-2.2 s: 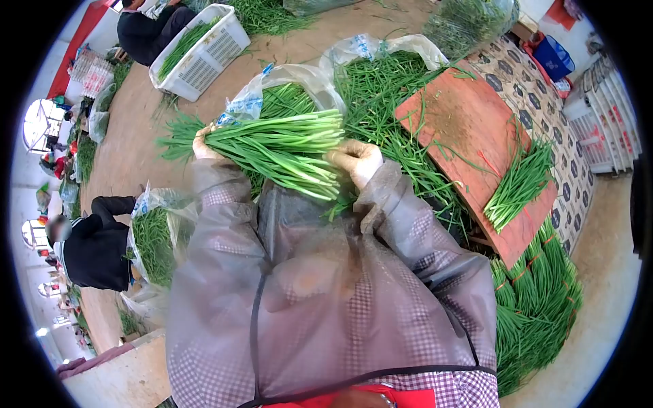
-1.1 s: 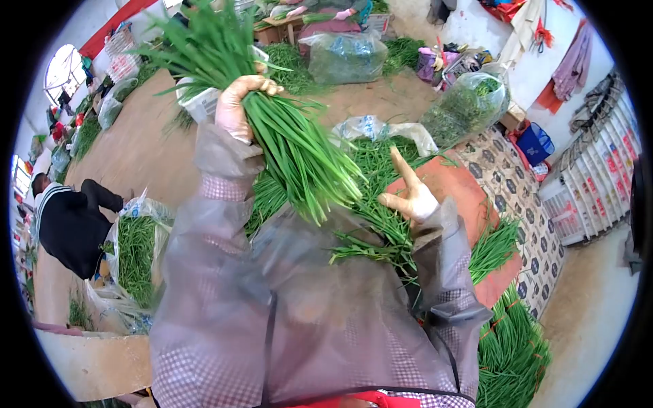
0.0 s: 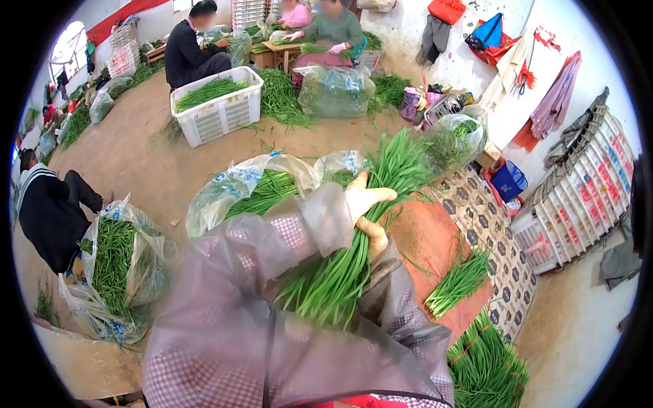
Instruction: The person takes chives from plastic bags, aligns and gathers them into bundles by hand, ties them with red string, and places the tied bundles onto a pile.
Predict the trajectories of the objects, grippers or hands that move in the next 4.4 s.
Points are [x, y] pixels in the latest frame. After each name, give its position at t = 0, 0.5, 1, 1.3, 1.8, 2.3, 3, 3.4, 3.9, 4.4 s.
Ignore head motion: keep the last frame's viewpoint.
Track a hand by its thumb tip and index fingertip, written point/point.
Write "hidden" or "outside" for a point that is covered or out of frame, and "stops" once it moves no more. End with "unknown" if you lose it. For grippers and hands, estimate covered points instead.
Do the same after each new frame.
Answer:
large bunch of chives: [362, 224] [406, 225] [443, 232] [450, 232] [445, 236] [438, 241] [443, 238] hidden hidden hidden
left hand: [387, 195]/[384, 173] [366, 234]/[366, 225] [320, 225]/[319, 241] [351, 252]/[347, 244] [380, 235]/[379, 229] [380, 233]/[378, 235] [377, 237]/[397, 230] [339, 233]/[343, 230] [396, 237]/[400, 230] [319, 205]/[317, 206]
right hand: [363, 221]/[355, 196] [433, 203]/[419, 179] [483, 218]/[475, 191] [493, 222]/[486, 191] [483, 225]/[477, 192] [479, 228]/[472, 196] [476, 227]/[467, 198] unknown

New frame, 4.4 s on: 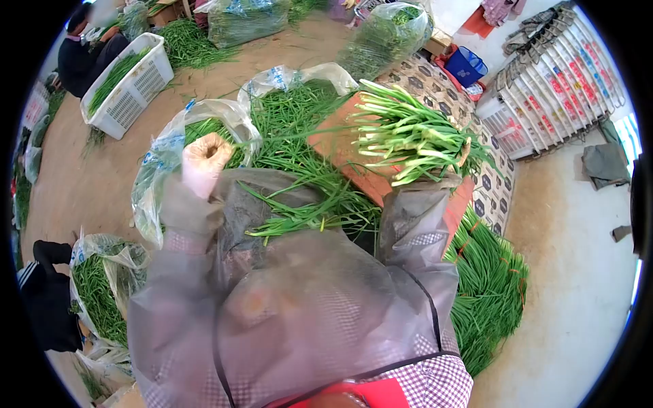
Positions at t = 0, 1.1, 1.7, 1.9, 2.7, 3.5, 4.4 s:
large bunch of chives: hidden hidden [418, 150] [414, 152] [422, 158] [350, 154] [281, 188]
left hand: [232, 154]/[231, 156] [333, 164]/[334, 158] [280, 161]/[279, 152] [340, 180]/[338, 166] [311, 187]/[305, 187] [306, 147]/[330, 139] [280, 171]/[302, 183]

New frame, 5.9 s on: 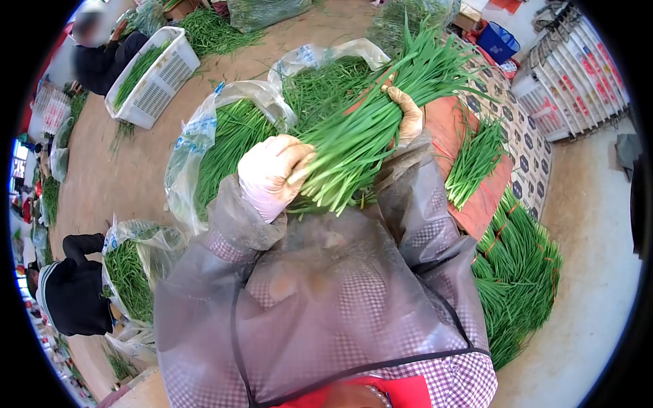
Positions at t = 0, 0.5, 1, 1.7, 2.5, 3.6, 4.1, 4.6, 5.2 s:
large bunch of chives: [377, 120] [406, 120] [332, 136] [305, 153] [333, 148] [410, 141] [501, 176] [533, 198] [479, 150]
left hand: [311, 162]/[312, 152] [263, 191]/[265, 187] [310, 114]/[336, 119] [294, 142]/[318, 144] [324, 140]/[351, 144] [418, 122]/[430, 126] [533, 176]/[518, 146] [477, 143]/[468, 152] [474, 178]/[461, 155]
right hand: [391, 92]/[391, 81] [437, 90]/[435, 82] [325, 88]/[319, 92] [295, 114]/[323, 96] [351, 142]/[359, 135] [427, 143]/[414, 121] [528, 178]/[511, 140] [548, 197]/[537, 171] [469, 148]/[479, 147]

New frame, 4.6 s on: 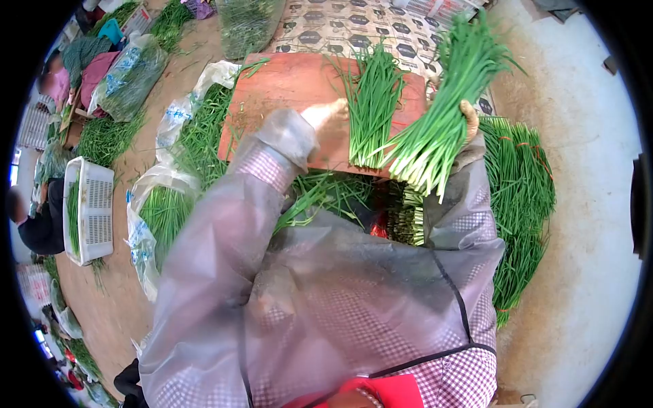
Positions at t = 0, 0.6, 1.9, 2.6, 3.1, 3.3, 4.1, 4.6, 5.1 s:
large bunch of chives: [447, 112] [365, 94] [356, 95] [362, 92] [363, 87] [363, 83] [352, 88] stops
red string: [325, 120] [325, 120] [325, 120] [389, 129] [367, 113] [354, 113] [310, 113] [314, 109] [314, 108]
left hand: [343, 98]/[347, 109] [372, 130]/[350, 112] [365, 141]/[324, 114] [370, 145]/[328, 113] [370, 144]/[336, 116] [366, 147]/[345, 118] [306, 115]/[302, 115] [309, 114]/[309, 116] [309, 111]/[309, 108]
right hand: [463, 102]/[434, 79] [354, 100]/[367, 89] [369, 144]/[374, 141] [396, 132]/[397, 131] [371, 121]/[367, 122] [345, 117]/[346, 113] [320, 113]/[317, 110] stops

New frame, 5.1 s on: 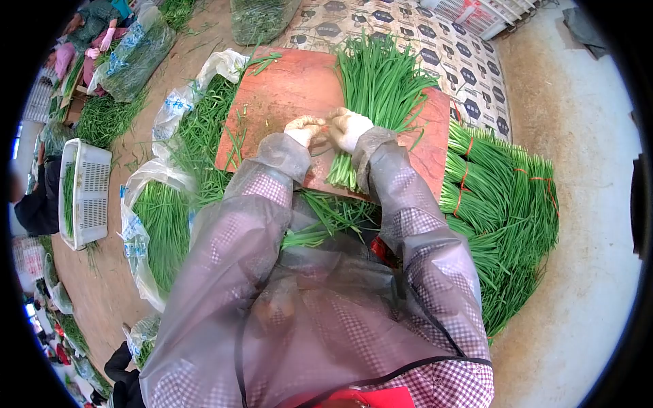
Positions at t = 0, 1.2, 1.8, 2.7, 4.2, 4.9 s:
large bunch of chives: [374, 105] [374, 105] [373, 108] [374, 105] [361, 154] [367, 150]
red string: [326, 122] [328, 123] [339, 120] hidden [306, 177] [309, 165]
left hand: [319, 124]/[321, 121] [326, 129]/[327, 127] [327, 136]/[323, 127] [363, 172]/[349, 127] [313, 164]/[317, 140] [309, 164]/[316, 134]
right hand: [331, 128]/[331, 127] [333, 129]/[331, 127] [340, 121]/[334, 120] [332, 135]/[328, 130] [285, 231]/[282, 240] [313, 168]/[308, 159]

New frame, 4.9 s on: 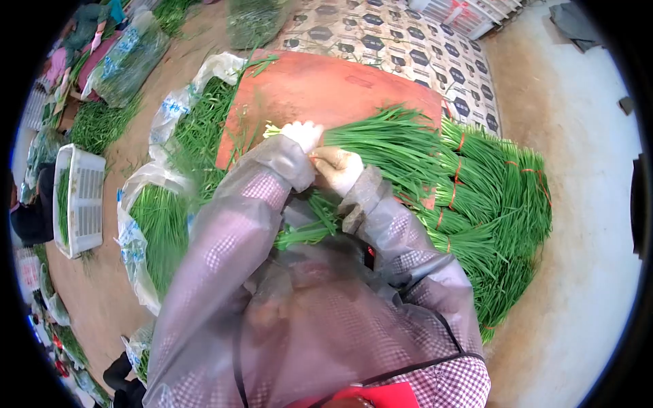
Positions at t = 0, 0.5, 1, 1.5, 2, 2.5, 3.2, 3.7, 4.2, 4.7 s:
large bunch of chives: [365, 146] [371, 148] [365, 151] [364, 151] [368, 151] [368, 153] [322, 90] [154, 173] [158, 241] [149, 251]
red string: [312, 159] [300, 127] [326, 172] [323, 172] [325, 170] [323, 170] [264, 140] [166, 250] [177, 298] [158, 285]
left hand: [310, 161]/[316, 131] [322, 153]/[318, 133] [317, 168]/[318, 143] [320, 168]/[319, 142] [321, 169]/[319, 143] [320, 170]/[319, 142] [265, 150]/[259, 117] [191, 265]/[198, 231] [194, 311]/[206, 291] [164, 295]/[193, 273]
right hand: [316, 163]/[311, 154] [308, 139]/[303, 131] [317, 205]/[313, 206] [374, 146]/[378, 146] [419, 176]/[418, 175] [439, 151]/[432, 156] [460, 160]/[447, 162] [259, 232]/[234, 196] [132, 54]/[113, 34] [154, 194]/[149, 181]

